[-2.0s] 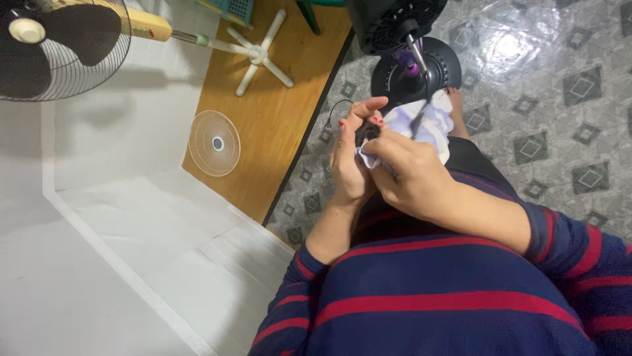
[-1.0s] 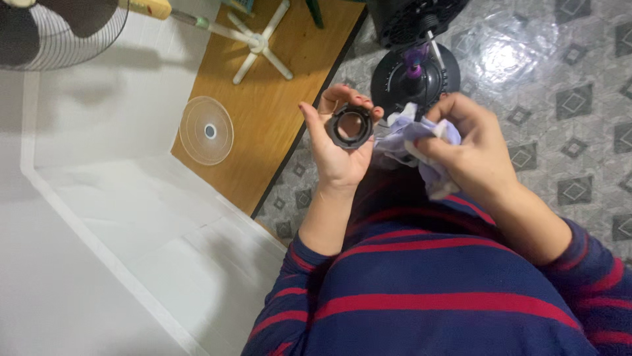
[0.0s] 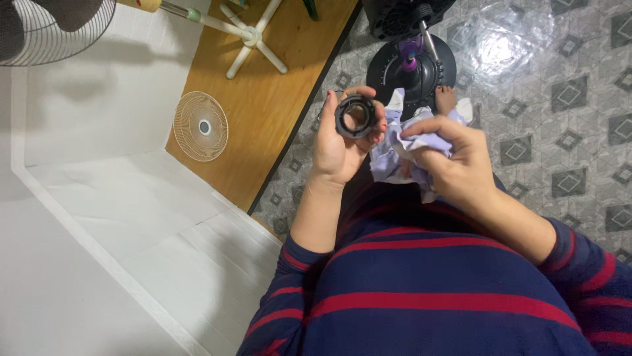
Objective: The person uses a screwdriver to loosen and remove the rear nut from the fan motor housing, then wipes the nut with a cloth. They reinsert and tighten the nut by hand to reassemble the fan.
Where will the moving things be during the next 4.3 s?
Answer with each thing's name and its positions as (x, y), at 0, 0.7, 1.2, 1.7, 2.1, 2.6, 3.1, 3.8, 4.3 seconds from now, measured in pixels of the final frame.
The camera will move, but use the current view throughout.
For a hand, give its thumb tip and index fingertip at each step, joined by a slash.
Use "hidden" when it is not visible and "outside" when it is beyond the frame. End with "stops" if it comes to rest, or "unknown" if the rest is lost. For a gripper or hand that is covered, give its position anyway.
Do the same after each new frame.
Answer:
black plastic ring nut: (355, 116) (363, 128) (369, 135) (375, 141) hidden hidden hidden (339, 119) (351, 113)
lavender and white cloth: (410, 146) (397, 148) (392, 133) (412, 117) (427, 120) (418, 111) (404, 105) (412, 131) (429, 142)
left hand: (327, 93)/(367, 94) (348, 113)/(377, 99) (370, 118)/(400, 101) (341, 121)/(403, 117) (340, 121)/(391, 119) (340, 119)/(392, 110) (344, 121)/(390, 105) (299, 88)/(352, 88) (321, 87)/(357, 76)
right hand: (413, 152)/(404, 139) (392, 129)/(392, 123) (389, 124)/(389, 118) (382, 148)/(383, 138) (373, 147)/(375, 140) (373, 137)/(373, 131) (373, 136)/(373, 129) (384, 163)/(384, 157) (393, 185)/(392, 181)

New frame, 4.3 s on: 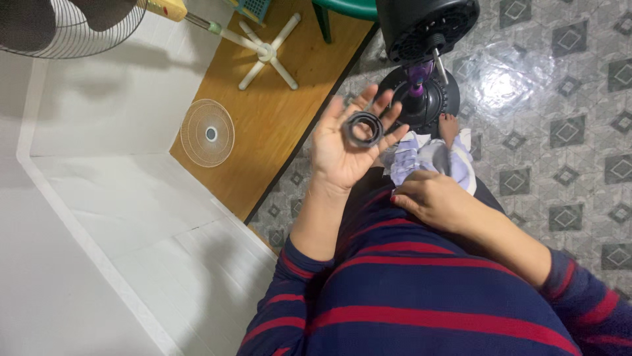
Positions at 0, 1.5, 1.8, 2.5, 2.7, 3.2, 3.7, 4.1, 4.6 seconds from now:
black plastic ring nut: (362, 130) (353, 162) (345, 163) (373, 158) (377, 156) (394, 149) (361, 155) (354, 155) (369, 154)
lavender and white cloth: (433, 162) (421, 158) (421, 162) (425, 175) (426, 175) (431, 150) (423, 163) (418, 171) (443, 156)
left hand: (336, 104)/(370, 96) (332, 119)/(377, 149) (328, 120)/(367, 157) (342, 128)/(390, 139) (346, 132)/(391, 139) (374, 147)/(403, 145) (320, 129)/(383, 136) (306, 132)/(370, 141) (334, 149)/(387, 127)
right hand: (397, 202)/(396, 197) (422, 179)/(424, 177) (412, 189)/(414, 181) (399, 181)/(400, 177) (396, 183)/(400, 175) (393, 170)/(400, 166) (401, 190)/(406, 185) (390, 231)/(383, 222) (391, 178)/(386, 170)

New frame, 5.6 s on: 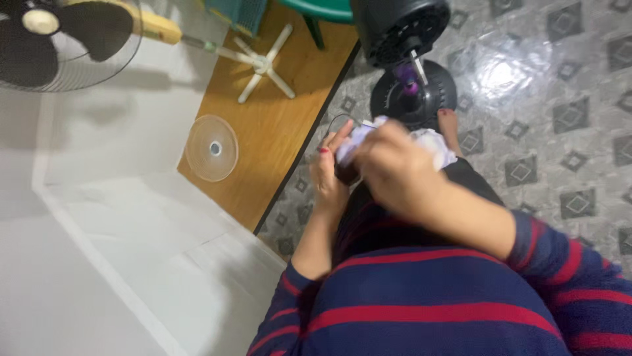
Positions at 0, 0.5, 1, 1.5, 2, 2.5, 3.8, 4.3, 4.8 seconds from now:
black plastic ring nut: (346, 169) (344, 161) (315, 138) (338, 127) (346, 136) (354, 151) hidden (387, 150) (376, 142)
lavender and white cloth: (415, 144) (396, 139) (401, 154) (407, 162) (395, 159) (401, 140) (415, 166) (408, 176) (410, 159)
left hand: (320, 145)/(351, 121) (314, 145)/(343, 117) (285, 123)/(316, 134) (310, 122)/(332, 101) (312, 127)/(343, 108) (335, 144)/(362, 125) (397, 161)/(396, 121) (381, 155)/(399, 127) (358, 118)/(390, 115)
right hand: (355, 149)/(353, 143) (363, 157)/(362, 151) (385, 182)/(386, 178) (398, 215)/(380, 202) (402, 177)/(400, 159) (371, 161)/(366, 146) (408, 146)/(389, 146) (412, 171)/(393, 159) (397, 155)/(381, 146)

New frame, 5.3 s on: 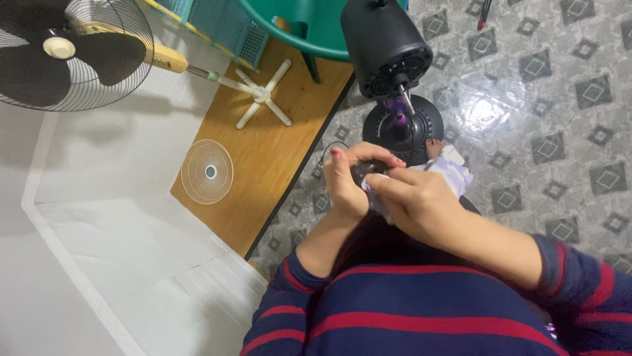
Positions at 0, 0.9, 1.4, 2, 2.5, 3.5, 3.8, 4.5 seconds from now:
black plastic ring nut: (368, 172) (347, 132) (339, 133) (390, 162) (406, 154) (459, 135) (470, 139) (486, 123)
lavender and white cloth: (434, 178) (399, 191) (367, 202) (312, 237) (312, 240) (323, 190) (330, 182) (352, 161)
left hand: (332, 153)/(387, 163) (314, 117)/(358, 124) (310, 108)/(352, 125) (369, 137)/(405, 126) (361, 145)/(379, 129) (374, 100)/(392, 101) (400, 88)/(421, 94) (436, 65)/(456, 88)
right hand: (385, 197)/(372, 182) (404, 165)/(393, 171) (337, 213)/(328, 196) (401, 185)/(408, 149) (406, 167)/(417, 134) (446, 145)/(476, 127) (460, 143)/(483, 124) (471, 134)/(498, 111)

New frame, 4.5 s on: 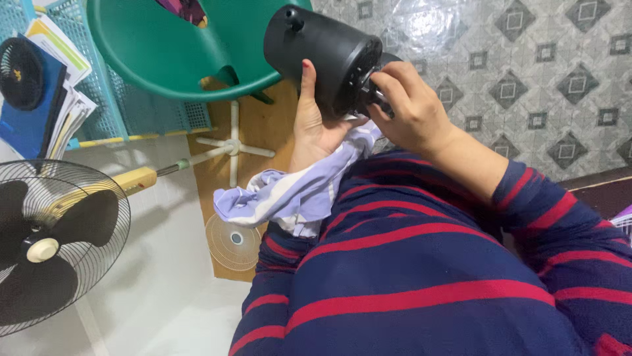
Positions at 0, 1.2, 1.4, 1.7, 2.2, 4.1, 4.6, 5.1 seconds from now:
black plastic ring nut: (376, 91) (369, 74) (372, 78) (370, 75) (371, 72) (309, 58) stops
lavender and white cloth: (294, 193) (297, 179) (297, 179) (298, 177) (297, 180) (533, 234) (590, 230) (628, 228)
left hand: (301, 68)/(342, 65) (297, 55)/(326, 51) (304, 52)/(331, 47) (309, 49)/(332, 46) (307, 54)/(337, 54) (338, 65)/(367, 70) (315, 72)/(342, 72) (315, 64)/(351, 65)
right hand: (374, 105)/(375, 78) (360, 94)/(374, 68) (359, 101)/(375, 72) (365, 93)/(373, 70) (364, 90)/(376, 69) (612, 265)/outside unknown

